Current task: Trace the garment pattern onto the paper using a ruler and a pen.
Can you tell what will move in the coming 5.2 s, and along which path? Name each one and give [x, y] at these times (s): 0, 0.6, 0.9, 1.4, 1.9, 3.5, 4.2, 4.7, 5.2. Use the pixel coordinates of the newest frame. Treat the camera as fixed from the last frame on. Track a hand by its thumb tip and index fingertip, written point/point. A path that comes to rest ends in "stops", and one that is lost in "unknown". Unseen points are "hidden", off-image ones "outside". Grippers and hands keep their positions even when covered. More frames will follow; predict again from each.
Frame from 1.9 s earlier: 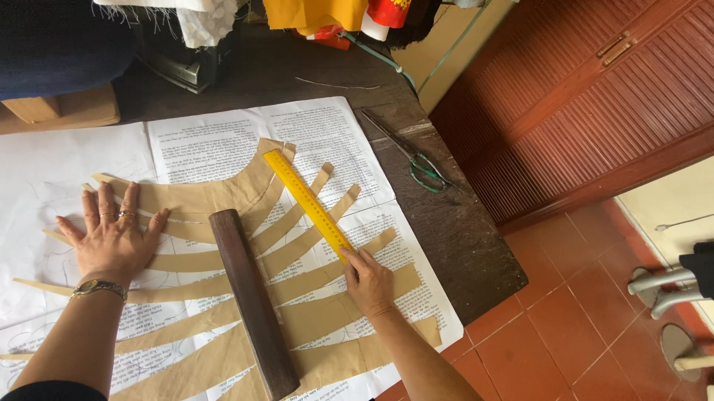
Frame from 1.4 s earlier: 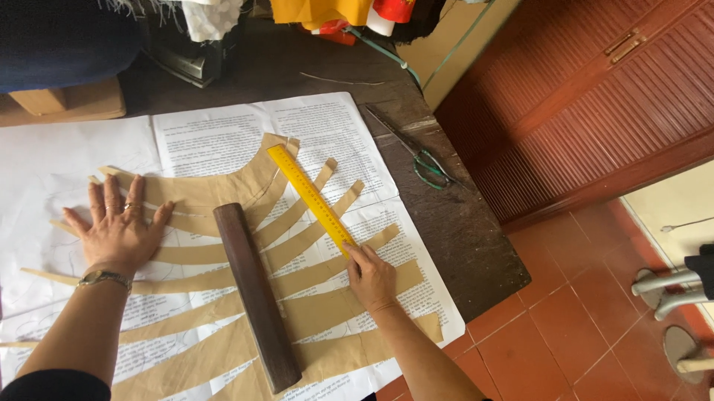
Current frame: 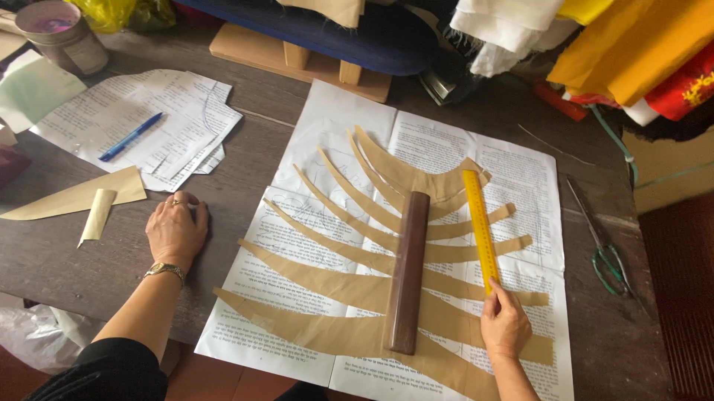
left hand: [203, 204]/[194, 205] [202, 202]/[194, 205] [203, 202]/[195, 204] [203, 203]/[195, 205] [199, 204]/[195, 205] [258, 205]/[270, 181] [473, 278]/[458, 241] [475, 276]/[466, 238] [474, 272]/[466, 238]
right hand: [492, 295]/[490, 282] [492, 294]/[490, 281] [491, 294]/[489, 282] [491, 295]/[488, 281] [493, 297]/[491, 279] [498, 297]/[494, 282] [499, 291]/[500, 275] [489, 285]/[508, 288] [498, 277]/[509, 280]

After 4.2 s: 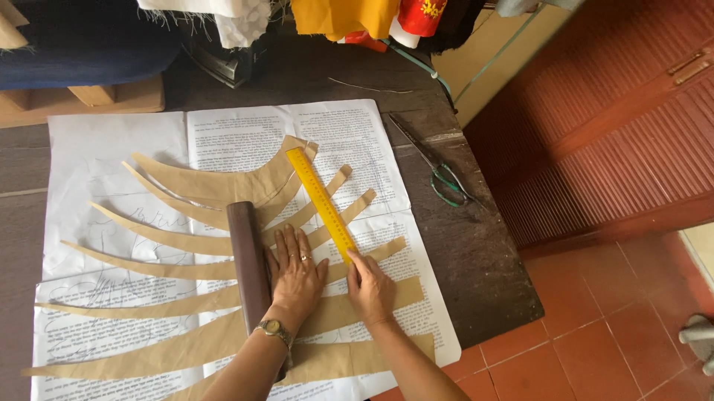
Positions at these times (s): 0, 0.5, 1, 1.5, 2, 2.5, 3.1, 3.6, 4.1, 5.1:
yellow ruler: [344, 242] [346, 245] [342, 245] [305, 261] [320, 275] [328, 286] [321, 278] [323, 273] [325, 272] [322, 277]
left hand: [328, 263]/[301, 233] [330, 260]/[307, 227] [327, 257]/[305, 228] [294, 264]/[280, 235] [302, 267]/[292, 242] [308, 274]/[301, 248] [308, 278]/[300, 249] [313, 278]/[306, 251] [313, 277]/[305, 252] [306, 280]/[300, 252]
right hand: [351, 267]/[345, 251] [345, 263]/[362, 257] [347, 253]/[357, 251] [311, 270]/[319, 266] [333, 282]/[332, 279] [358, 295]/[356, 293] [331, 318]/[322, 294] [333, 322]/[327, 293] [334, 323]/[329, 291] [331, 326]/[323, 297]

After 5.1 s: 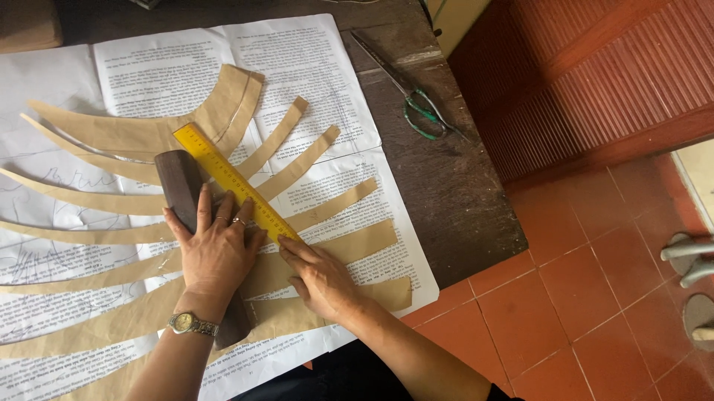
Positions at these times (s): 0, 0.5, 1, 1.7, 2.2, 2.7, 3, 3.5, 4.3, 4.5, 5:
right hand: [291, 280]/[278, 250] [292, 279]/[280, 249] [294, 277]/[280, 248] [295, 277]/[276, 246] [296, 277]/[279, 244] [296, 278]/[279, 244] [296, 277]/[279, 244] [296, 278]/[280, 245] [297, 275]/[280, 244] [297, 277]/[279, 243] [285, 255]/[270, 234]

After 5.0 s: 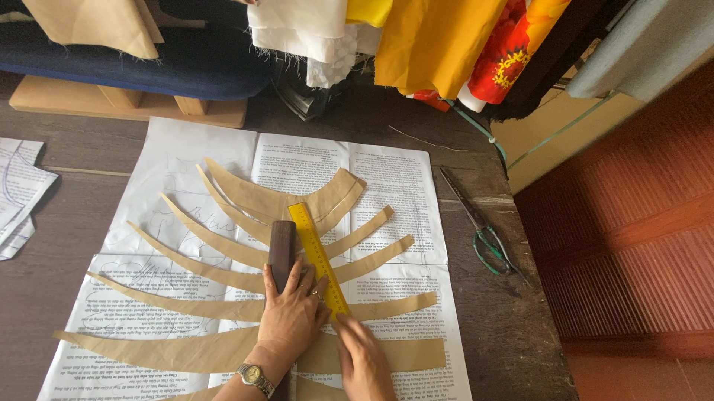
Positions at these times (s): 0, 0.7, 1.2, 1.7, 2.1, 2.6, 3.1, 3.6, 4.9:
yellow ruler: [336, 301] [348, 312] stops
left hand: [329, 307]/[322, 278] [266, 221]/[270, 199] [276, 223]/[265, 191] [253, 194]/[227, 173] [252, 195]/[227, 172] [255, 194]/[228, 174] [254, 195]/[227, 172] [250, 194]/[225, 172] [249, 197]/[223, 168]
right hand: [342, 343]/[335, 318] [312, 208]/[316, 188] [307, 207]/[318, 181] [307, 207]/[318, 184] [307, 210]/[318, 184] [308, 209]/[319, 183] [308, 210]/[318, 182] [308, 210]/[317, 185] [309, 214]/[316, 188]

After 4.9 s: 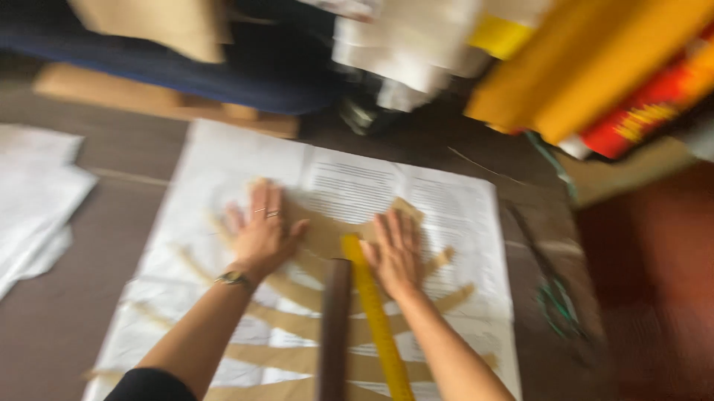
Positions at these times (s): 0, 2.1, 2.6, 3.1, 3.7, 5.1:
blue ballpoint pen: hidden outside outside outside [461, 368] [350, 205]
right hand: [364, 245]/[375, 216] outside outside outside [444, 347]/[437, 326] [332, 204]/[328, 195]

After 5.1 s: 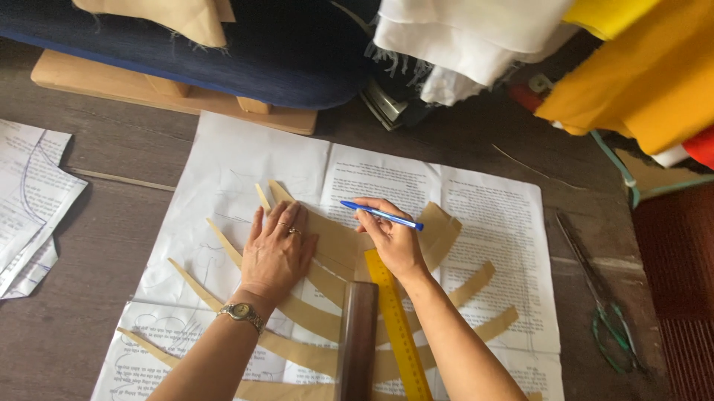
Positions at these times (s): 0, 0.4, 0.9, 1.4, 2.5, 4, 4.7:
blue ballpoint pen: [382, 215] [334, 184] [308, 160] [300, 156] [300, 158] [309, 171] [307, 173]
left hand: [316, 237]/[303, 209] [316, 238]/[291, 200] stops
right hand: [359, 214]/[355, 201] [313, 184]/[308, 179] [287, 165]/[287, 165] [281, 165]/[282, 168] [281, 168]/[281, 171] [290, 178]/[286, 173] [289, 180]/[284, 174]

